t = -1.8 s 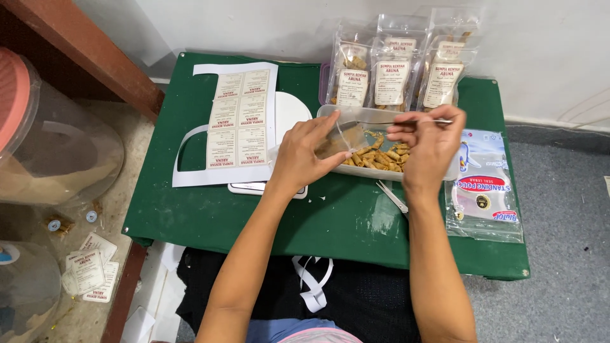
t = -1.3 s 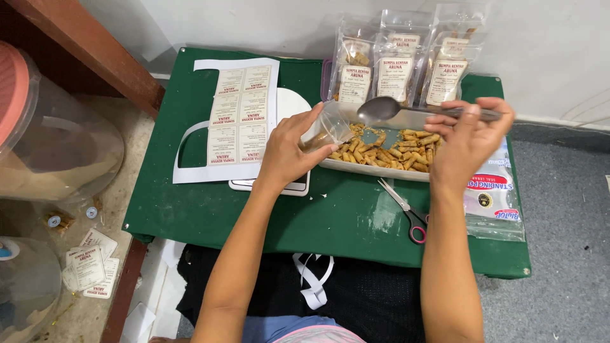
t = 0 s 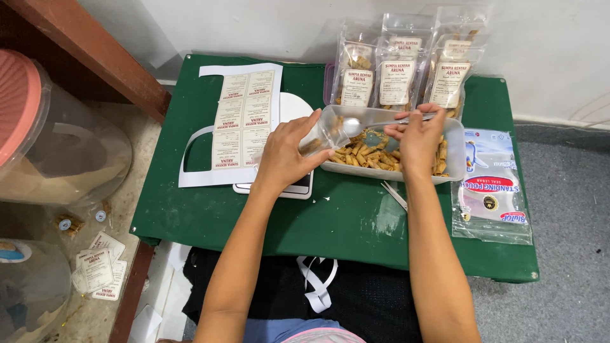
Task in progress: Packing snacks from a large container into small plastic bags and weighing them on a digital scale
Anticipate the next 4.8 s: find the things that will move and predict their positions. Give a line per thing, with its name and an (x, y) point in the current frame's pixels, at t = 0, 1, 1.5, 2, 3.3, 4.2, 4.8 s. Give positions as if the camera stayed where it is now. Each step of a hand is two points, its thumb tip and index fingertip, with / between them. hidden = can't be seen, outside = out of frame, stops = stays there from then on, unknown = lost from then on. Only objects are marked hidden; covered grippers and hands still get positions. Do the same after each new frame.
metal spoon: (383, 123) (387, 123) (399, 123) (376, 130) (401, 123) (378, 130) (410, 121)
left hand: (333, 154)/(321, 111) (350, 157)/(339, 110) (338, 155)/(324, 109) (341, 153)/(328, 109) (336, 158)/(325, 113) (349, 156)/(335, 108) (341, 154)/(324, 102)
right hand: (419, 113)/(423, 107) (427, 110)/(434, 109) (434, 111)/(435, 105) (398, 114)/(395, 110) (444, 108)/(446, 101) (419, 116)/(424, 114) (472, 118)/(477, 118)

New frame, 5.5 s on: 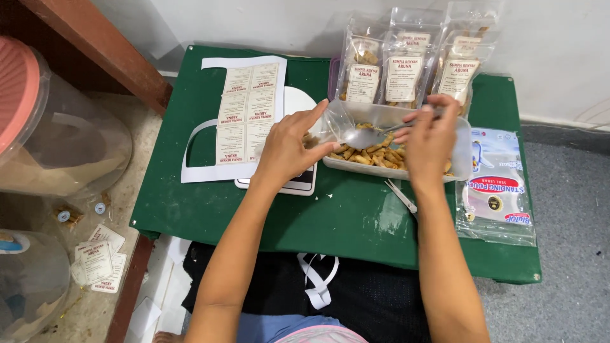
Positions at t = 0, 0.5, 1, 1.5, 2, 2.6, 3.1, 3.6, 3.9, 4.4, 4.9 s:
metal spoon: (391, 129) (370, 131) (374, 125) (375, 130) (378, 132) (409, 118) (384, 113) (388, 112) (402, 117) (380, 129) (386, 134)
right hand: (429, 108)/(431, 100) (399, 108)/(399, 103) (404, 109)/(404, 104) (404, 111)/(403, 107) (411, 115)/(410, 110) (451, 101)/(454, 95) (419, 96)/(422, 89) (437, 101)/(440, 98) (439, 105)/(442, 98) (407, 111)/(407, 107) (419, 112)/(420, 107)

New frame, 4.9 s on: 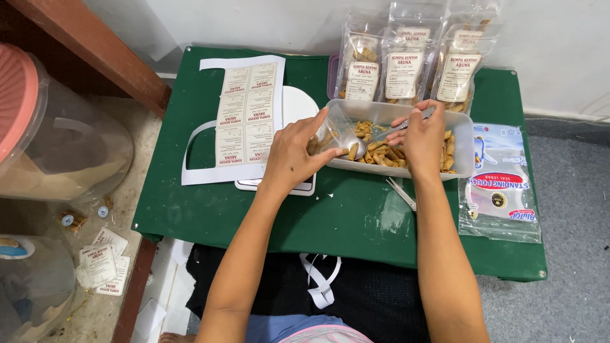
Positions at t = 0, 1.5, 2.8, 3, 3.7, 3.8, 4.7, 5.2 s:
clear unlabelled snack pouch: (324, 136) (327, 135) (331, 137) (332, 135) (333, 136) (332, 137) (323, 133) (333, 153)
metal spoon: (386, 132) (398, 108) (384, 120) (391, 123) (389, 131) (393, 130) (437, 108) (415, 150)
left hand: (338, 152)/(326, 109) (344, 152)/(327, 106) (347, 153)/(334, 108) (346, 153)/(334, 109) (347, 152)/(334, 108) (347, 153)/(333, 110) (341, 151)/(321, 103) (328, 161)/(324, 102)
right hand: (419, 110)/(420, 104) (457, 93)/(460, 89) (414, 105)/(414, 101) (424, 102)/(424, 97) (424, 110)/(425, 105) (429, 109)/(429, 104) (487, 110)/(488, 102) (414, 172)/(411, 167)

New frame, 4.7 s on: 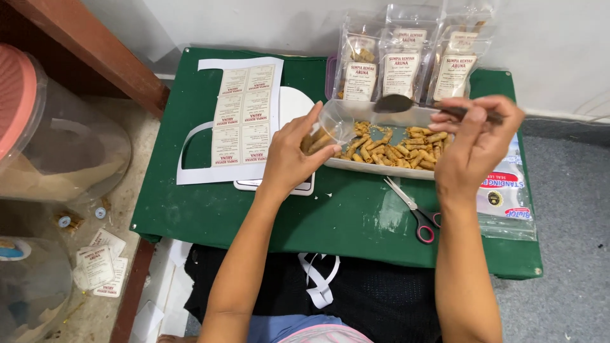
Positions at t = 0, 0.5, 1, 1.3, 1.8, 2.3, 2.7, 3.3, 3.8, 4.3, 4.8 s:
clear unlabelled snack pouch: (322, 132) (332, 151) (350, 160) (362, 175) (358, 174) (358, 181) (357, 189) (322, 162) (318, 163) (313, 178) (347, 172)
metal spoon: (434, 108) (412, 149) (412, 160) stops
left hand: (340, 150)/(320, 103) (328, 159)/(323, 102) (368, 176)/(319, 117) (375, 215)/(365, 174) (370, 194)/(356, 154) (372, 206)/(364, 180) (367, 220)/(361, 190) (341, 182)/(329, 168) (327, 175)/(320, 160) (344, 195)/(348, 170) (287, 168)/(279, 147)
right hand: (483, 109)/(484, 101) (412, 171)/(409, 165) (350, 199)/(371, 156) (355, 223)/(349, 209) (344, 208)/(354, 194) (365, 197)/(367, 181) (362, 186)/(369, 174) (360, 206)/(365, 200) (362, 193)/(362, 189) (361, 194)/(359, 191) (375, 186)/(373, 183)

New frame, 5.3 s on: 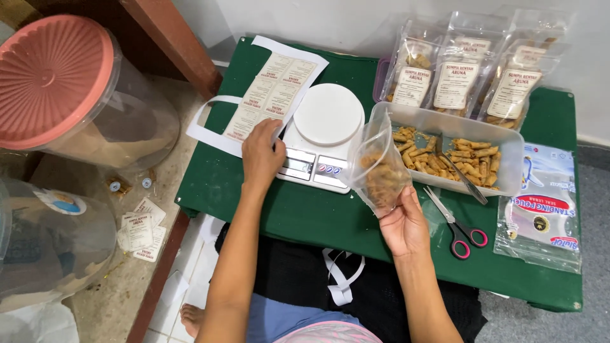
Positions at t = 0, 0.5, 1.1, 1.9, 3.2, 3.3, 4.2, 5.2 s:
clear unlabelled snack pouch: (379, 166) (377, 162) (376, 163) (381, 188) (331, 195) (322, 190) (310, 115) (320, 114)
sheet of printed labels: (267, 97) (255, 95) stops
left hand: (278, 142)/(280, 122) (298, 146)/(283, 120) (319, 169)/(295, 131) (318, 167)/(288, 131) (282, 196)/(276, 187) (272, 192)/(268, 188) (263, 115)/(260, 113) (261, 129)/(254, 119)
right hand: (406, 188)/(405, 185) (404, 182)/(403, 176) (405, 185)/(403, 179) (401, 193)/(400, 189) (378, 198)/(375, 196) (366, 203)/(366, 191) (340, 150)/(351, 133) (358, 174)/(364, 159)

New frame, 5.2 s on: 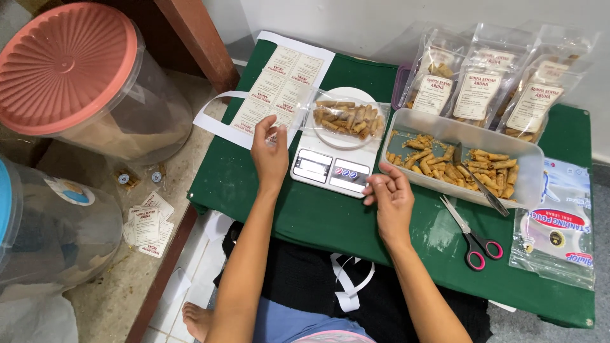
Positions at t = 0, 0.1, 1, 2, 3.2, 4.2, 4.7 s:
clear unlabelled snack pouch: (341, 117) (341, 117) (341, 117) (330, 114) (378, 151) (425, 201) (421, 198)
left hand: (281, 128)/(275, 118) (276, 138)/(272, 129) (269, 163)/(269, 155) (289, 179)/(292, 173) (364, 202)/(350, 163) (396, 218)/(408, 203) (386, 213)/(402, 198)
right hand: (377, 179)/(383, 164) (382, 179)/(385, 168) (380, 185)/(380, 175) (333, 138)/(344, 93) (365, 161)/(392, 141) (437, 183)/(434, 188) (434, 186)/(434, 188)

